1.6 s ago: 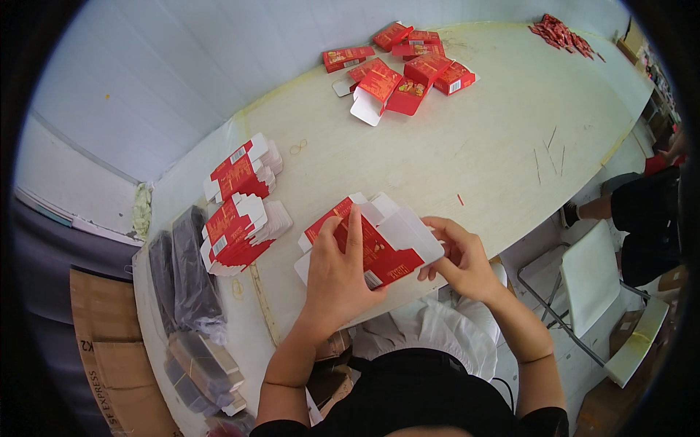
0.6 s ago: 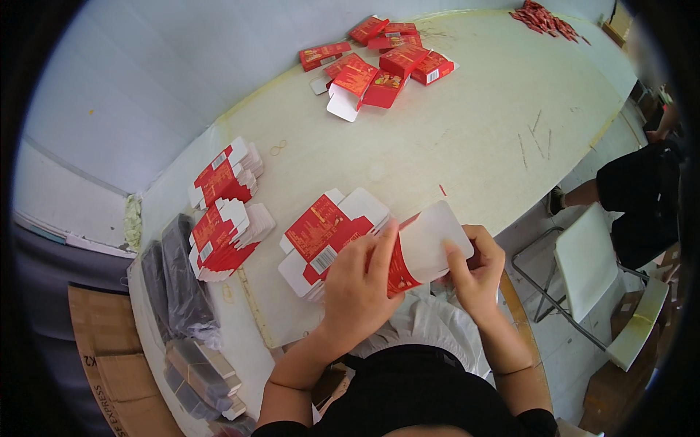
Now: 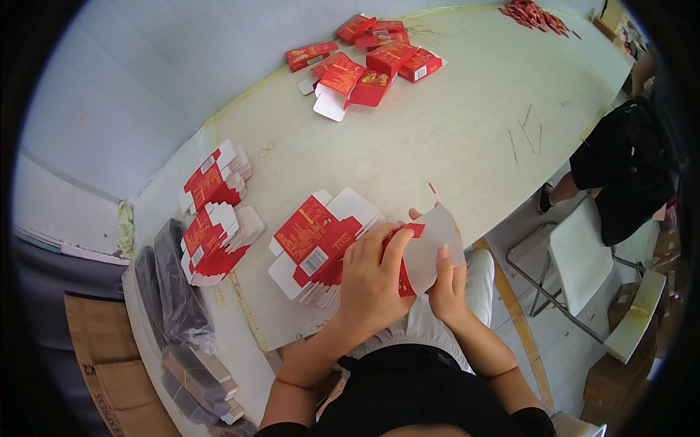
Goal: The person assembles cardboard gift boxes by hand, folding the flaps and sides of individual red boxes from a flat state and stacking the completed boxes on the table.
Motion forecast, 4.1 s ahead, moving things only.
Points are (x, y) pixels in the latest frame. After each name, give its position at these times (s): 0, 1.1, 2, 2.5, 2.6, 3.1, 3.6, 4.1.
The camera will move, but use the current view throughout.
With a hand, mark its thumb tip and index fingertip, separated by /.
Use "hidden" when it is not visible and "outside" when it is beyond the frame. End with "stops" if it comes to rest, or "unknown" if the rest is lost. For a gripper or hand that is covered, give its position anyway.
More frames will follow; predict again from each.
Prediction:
red cardboard gift box: (402, 262) (417, 268) (381, 251) (382, 249) (372, 161) (347, 45) stops
red cardboard gift box: (314, 237) (314, 237) (314, 237) (314, 237) (314, 237) (314, 237) (321, 238) (371, 247)
left hand: (409, 278)/(408, 229) (423, 274)/(408, 221) (414, 254)/(399, 222) (392, 288)/(342, 229) (337, 270)/(277, 223) (337, 260)/(308, 201) (327, 258)/(295, 193) (370, 272)/(358, 208)
right hand: (444, 243)/(432, 209) (427, 280)/(429, 226) (399, 285)/(412, 234) (407, 215)/(396, 199) (410, 132)/(398, 125) (417, 185)/(415, 172) (412, 220)/(407, 200) (408, 241)/(404, 222)

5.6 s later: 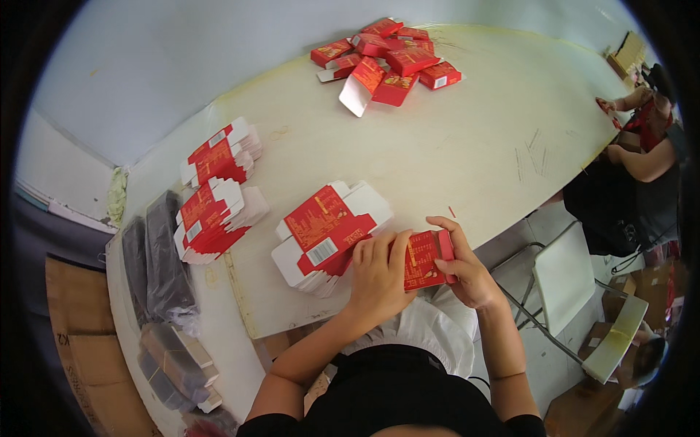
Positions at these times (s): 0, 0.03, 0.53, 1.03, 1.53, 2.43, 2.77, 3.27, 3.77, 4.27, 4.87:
red cardboard gift box: (421, 260) (422, 261) (412, 272) (418, 164) (401, 75) stops
red cardboard gift box: (324, 226) (324, 226) (324, 226) (324, 226) (324, 226) (338, 222) (331, 229) (405, 281) (397, 283) (403, 280) (405, 285)
left hand: (410, 282)/(409, 232) (410, 282)/(410, 233) (411, 274)/(415, 243) (365, 269)/(319, 194) (344, 257)/(322, 190) (349, 255)/(334, 190) (351, 258)/(331, 189) (411, 302)/(417, 246) (405, 303)/(409, 249) (416, 297)/(408, 239) (415, 295)/(411, 242)
right hand: (435, 259)/(428, 216) (436, 257)/(429, 218) (429, 269)/(428, 231) (444, 156)/(446, 136) (398, 213)/(397, 187) (372, 241)/(372, 218) (386, 272)/(391, 236) (442, 280)/(440, 225) (405, 283)/(416, 229) (413, 282)/(418, 237) (424, 289)/(428, 240)

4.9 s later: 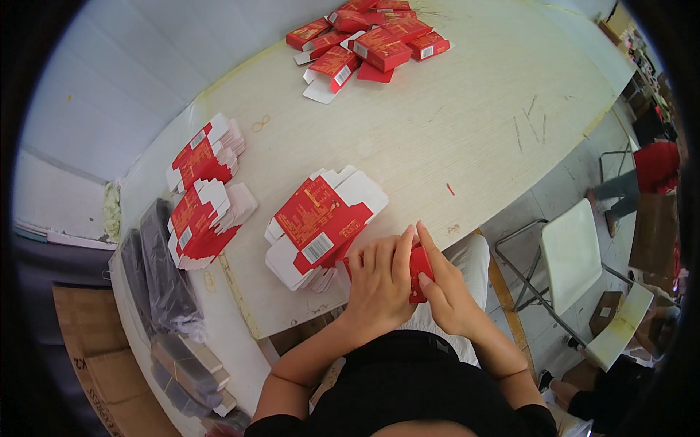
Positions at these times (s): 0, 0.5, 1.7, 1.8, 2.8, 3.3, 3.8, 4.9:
red cardboard gift box: (405, 273) (398, 270) (389, 8) stops
red cardboard gift box: (317, 221) (317, 221) (317, 221) (317, 221) (376, 247) (392, 254) (382, 245) (397, 257)
left hand: (416, 282)/(407, 229) (422, 272)/(410, 233) (336, 246)/(301, 182) (335, 245)/(299, 182) (388, 271)/(380, 208) (394, 270)/(398, 220) (405, 263)/(378, 206) (417, 269)/(402, 228)
right hand: (424, 277)/(425, 224) (410, 283)/(415, 228) (418, 193)/(413, 173) (407, 205)/(404, 177) (429, 223)/(418, 185) (431, 229)/(424, 193) (378, 273)/(395, 211) (394, 282)/(416, 225)

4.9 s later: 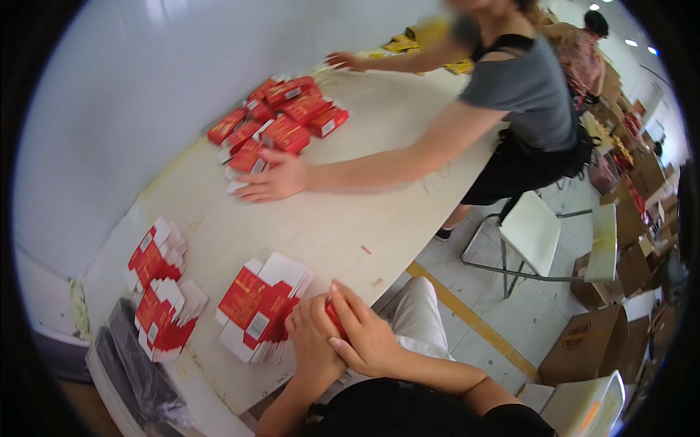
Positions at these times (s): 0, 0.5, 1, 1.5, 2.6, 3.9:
red cardboard gift box: (326, 319) (328, 321) (319, 187) (331, 138) stops
stack of flat red box blanks: (258, 308) (258, 308) (258, 308) (258, 308) (268, 311) (294, 305)
left hand: (352, 324)/(327, 294) (263, 337)/(216, 303) (289, 336)/(235, 289) (285, 324)/(244, 273) (322, 336)/(264, 285) (281, 326)/(245, 301)
right hand: (332, 339)/(336, 289) (338, 290)/(319, 263) (337, 165)/(330, 169) (356, 188)/(359, 178) (333, 323)/(323, 296) (317, 295)/(330, 258)

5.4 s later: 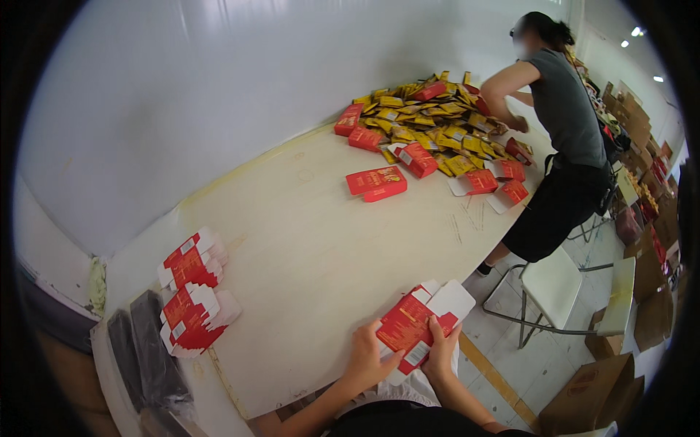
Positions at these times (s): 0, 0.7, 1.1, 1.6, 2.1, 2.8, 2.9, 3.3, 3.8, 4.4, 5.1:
red cardboard gift box: hidden (300, 338) (343, 336) (354, 341) (369, 339) (375, 369) (382, 371) (391, 376) (376, 364) (405, 373) (430, 129)
stack of flat red box blanks: (416, 327) (309, 344) (300, 343) stops
left hand: (402, 351)/(378, 320) (315, 361)/(268, 322) (357, 358)/(316, 308) (364, 361)/(342, 314) (385, 360)/(366, 317) (418, 376)/(407, 334) (426, 371)/(409, 335) (416, 365)/(401, 314) (402, 376)/(375, 322) (418, 364)/(387, 322) (340, 359)/(298, 318)
right hand: (433, 318)/(445, 312) (340, 329)/(352, 339) (370, 337)/(395, 318) (387, 357)/(382, 343) (405, 343)/(417, 289) (433, 323)/(424, 289) (419, 320)/(414, 290) (419, 333)/(407, 298) (399, 353)/(385, 324) (421, 306)/(418, 282) (449, 158)/(438, 171)

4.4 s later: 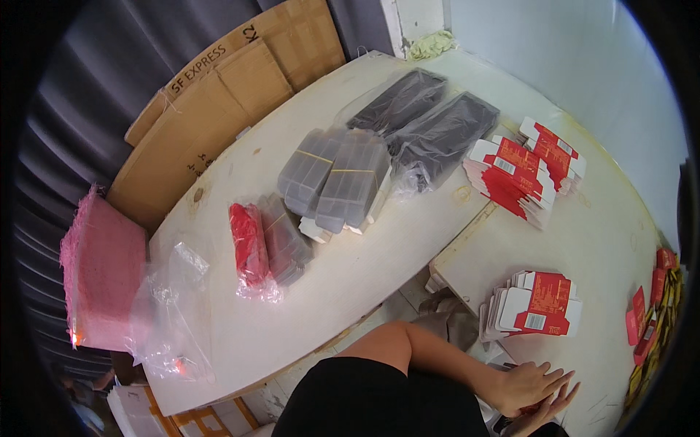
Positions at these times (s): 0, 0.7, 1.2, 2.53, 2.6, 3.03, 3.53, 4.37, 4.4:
red cardboard gift box: (530, 404) hidden (659, 310) stops
red cardboard gift box: (546, 304) (546, 304) (551, 302) (546, 363) (546, 365) (522, 354) (511, 390) (504, 387) (503, 387)
left hand: (519, 406)/(564, 371) (520, 339)/(556, 291) (528, 318)/(565, 273) (524, 378)/(565, 353) (523, 379)/(562, 357) (506, 381)/(560, 355) (482, 397)/(532, 371) (485, 381)/(526, 373) (485, 380)/(526, 373)

